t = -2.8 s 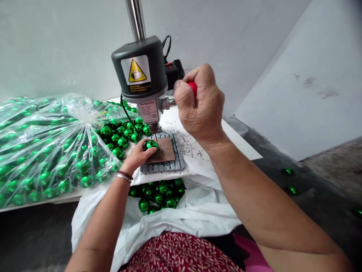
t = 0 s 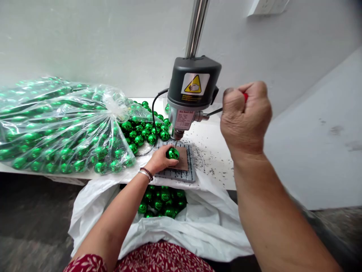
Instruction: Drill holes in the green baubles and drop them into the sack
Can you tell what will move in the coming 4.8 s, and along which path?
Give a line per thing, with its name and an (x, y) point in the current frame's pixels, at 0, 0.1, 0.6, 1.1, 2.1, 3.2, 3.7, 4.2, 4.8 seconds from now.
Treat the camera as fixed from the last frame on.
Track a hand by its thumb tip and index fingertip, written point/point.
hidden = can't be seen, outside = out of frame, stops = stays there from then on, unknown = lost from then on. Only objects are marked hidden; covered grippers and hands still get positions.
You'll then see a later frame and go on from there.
drill press lever with red knob: (244, 98) (243, 100) (243, 103) (243, 107) (243, 78) (243, 74) (244, 98) (238, 123) (228, 139)
shiny green bauble: hidden hidden (151, 138) (146, 140) (165, 151) (174, 152) stops
left hand: (176, 162)/(176, 150) (173, 171)/(175, 153) (149, 142)/(155, 134) (150, 142)/(148, 132) (170, 152)/(167, 146) (177, 160)/(175, 146) unknown
right hand: (228, 90)/(231, 99) (228, 91)/(231, 97) (226, 96)/(230, 102) (228, 98)/(229, 104) (231, 72)/(234, 84) (229, 68)/(239, 80) (230, 90)/(234, 97) (225, 115)/(227, 118) (219, 130)/(219, 133)

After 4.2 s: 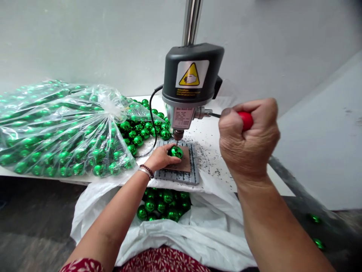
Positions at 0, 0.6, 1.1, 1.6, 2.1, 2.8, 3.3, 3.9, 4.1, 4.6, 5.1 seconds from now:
drill press lever with red knob: (245, 120) (233, 139) (244, 119) (253, 72) (255, 73) (253, 72) (252, 72) (251, 84) (247, 105) (243, 120) (235, 136)
shiny green bauble: (176, 153) (175, 154) (176, 154) (165, 188) hidden hidden hidden hidden hidden hidden hidden
shiny green bauble: hidden hidden hidden hidden (130, 147) (154, 152) (170, 151) (175, 153) stops
left hand: (181, 161)/(178, 146) (181, 161)/(178, 149) (181, 161)/(178, 152) (157, 164)/(156, 151) (137, 154)/(133, 149) (157, 150)/(156, 146) (175, 154)/(170, 145) (179, 160)/(174, 145) (179, 159)/(174, 145) (179, 160)/(175, 146) (180, 160)/(176, 148)
right hand: (228, 111)/(231, 114) (221, 129)/(222, 133) (227, 110)/(226, 116) (238, 67)/(231, 81) (238, 65)/(230, 79) (233, 66)/(237, 76) (230, 66)/(240, 75) (229, 77)/(238, 86) (229, 93)/(233, 103) (225, 110)/(231, 118) (221, 128)/(222, 131)

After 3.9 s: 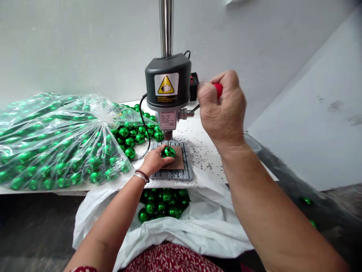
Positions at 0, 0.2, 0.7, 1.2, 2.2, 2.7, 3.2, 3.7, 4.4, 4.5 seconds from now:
drill press lever with red knob: (217, 90) (216, 107) (215, 120) (212, 133) (220, 85) (220, 89) (219, 92) stops
shiny green bauble: (169, 153) (168, 154) (169, 155) (170, 154) (159, 170) hidden hidden hidden hidden hidden
shiny green bauble: (130, 153) (130, 153) (130, 153) (130, 153) (130, 153) (127, 154) (142, 150) (161, 153) (168, 153) (169, 153)
left hand: (173, 159)/(167, 146) (173, 159)/(167, 146) (173, 159)/(168, 147) (173, 160)/(170, 149) (162, 180)/(163, 164) (132, 156)/(131, 152) (141, 147)/(144, 143) (164, 155)/(162, 148) (171, 160)/(169, 147) (172, 159)/(169, 147)
right hand: (200, 85)/(208, 92) (201, 98)/(206, 105) (201, 112)/(206, 118) (200, 127)/(201, 130) (204, 82)/(207, 89) (203, 86)/(205, 91) (201, 86)/(207, 92) (201, 85)/(207, 93) stops

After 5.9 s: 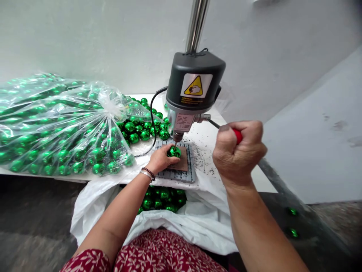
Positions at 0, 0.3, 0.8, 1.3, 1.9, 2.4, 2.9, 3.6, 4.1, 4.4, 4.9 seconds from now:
drill press lever with red knob: (237, 136) (233, 142) (254, 96) (253, 101) (255, 105) (252, 105) (253, 97) (254, 87) stops
shiny green bauble: (175, 153) (175, 154) (171, 151) (153, 204) hidden hidden hidden hidden hidden hidden hidden
shiny green bauble: hidden hidden hidden hidden (135, 137) (152, 152) (154, 156) (167, 153) (174, 153) (170, 151) (170, 151)
left hand: (179, 160)/(175, 146) (179, 160)/(176, 147) (176, 159)/(173, 149) (150, 153)/(151, 148) (142, 142)/(141, 134) (150, 148)/(151, 145) (148, 150)/(155, 150) (171, 155)/(170, 149) (178, 158)/(175, 147) (175, 154)/(172, 146) (175, 155)/(172, 145)
right hand: (227, 128)/(225, 131) (220, 136)/(221, 137) (241, 93)/(236, 103) (237, 94)/(234, 100) (232, 99)/(235, 103) (230, 99)/(233, 103) unknown

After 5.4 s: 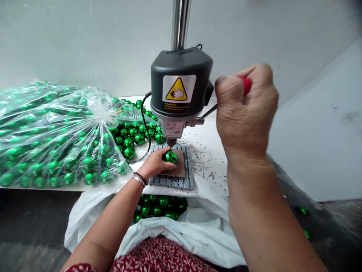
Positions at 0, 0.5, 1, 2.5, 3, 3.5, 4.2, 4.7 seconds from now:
drill press lever with red knob: (246, 85) (240, 125) (234, 136) (244, 108) (243, 115) (242, 116) (241, 118) (242, 119)
shiny green bauble: (170, 158) (171, 158) (170, 158) (154, 182) hidden hidden hidden hidden
shiny green bauble: (129, 153) (129, 153) (129, 153) (129, 153) (126, 152) (144, 159) (155, 160) (162, 157)
left hand: (175, 167)/(172, 150) (174, 167)/(172, 151) (175, 167)/(173, 153) (157, 189)/(158, 171) (131, 156)/(135, 151) (140, 153)/(148, 154) (155, 156)/(156, 153) (167, 158)/(163, 153)
right hand: (226, 78)/(230, 90) (220, 119)/(222, 123) (217, 127)/(213, 132) (219, 101)/(222, 107) (218, 107)/(222, 110) (218, 108)/(222, 110) (219, 110)/(222, 112) (222, 109)/(224, 113)

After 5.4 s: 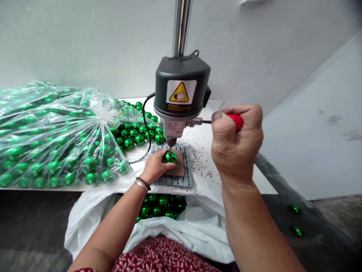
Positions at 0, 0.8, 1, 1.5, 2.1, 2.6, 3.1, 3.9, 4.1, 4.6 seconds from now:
drill press lever with red knob: (236, 122) (230, 137) (227, 143) (216, 158) (236, 115) (235, 118) (236, 121) (237, 124) stops
shiny green bauble: (170, 158) (169, 159) (169, 158) (169, 158) (156, 175) hidden hidden hidden hidden hidden
shiny green bauble: hidden hidden hidden hidden hidden (132, 137) (141, 142) (149, 156) (149, 156) (159, 156)
left hand: (174, 165)/(171, 151) (174, 166)/(171, 152) (174, 166)/(172, 154) (174, 166)/(172, 154) (161, 185)/(162, 169) (139, 145)/(141, 137) (145, 145)/(142, 137) (143, 151)/(146, 148) (146, 153)/(148, 153) (164, 156)/(160, 150)
right hand: (218, 114)/(219, 119) (208, 121)/(213, 135) (209, 129)/(210, 140) (205, 143)/(204, 149) (215, 102)/(219, 116) (212, 108)/(218, 118) (212, 112)/(219, 119) (212, 114)/(217, 120) (212, 115)/(217, 121) (216, 112)/(218, 122)

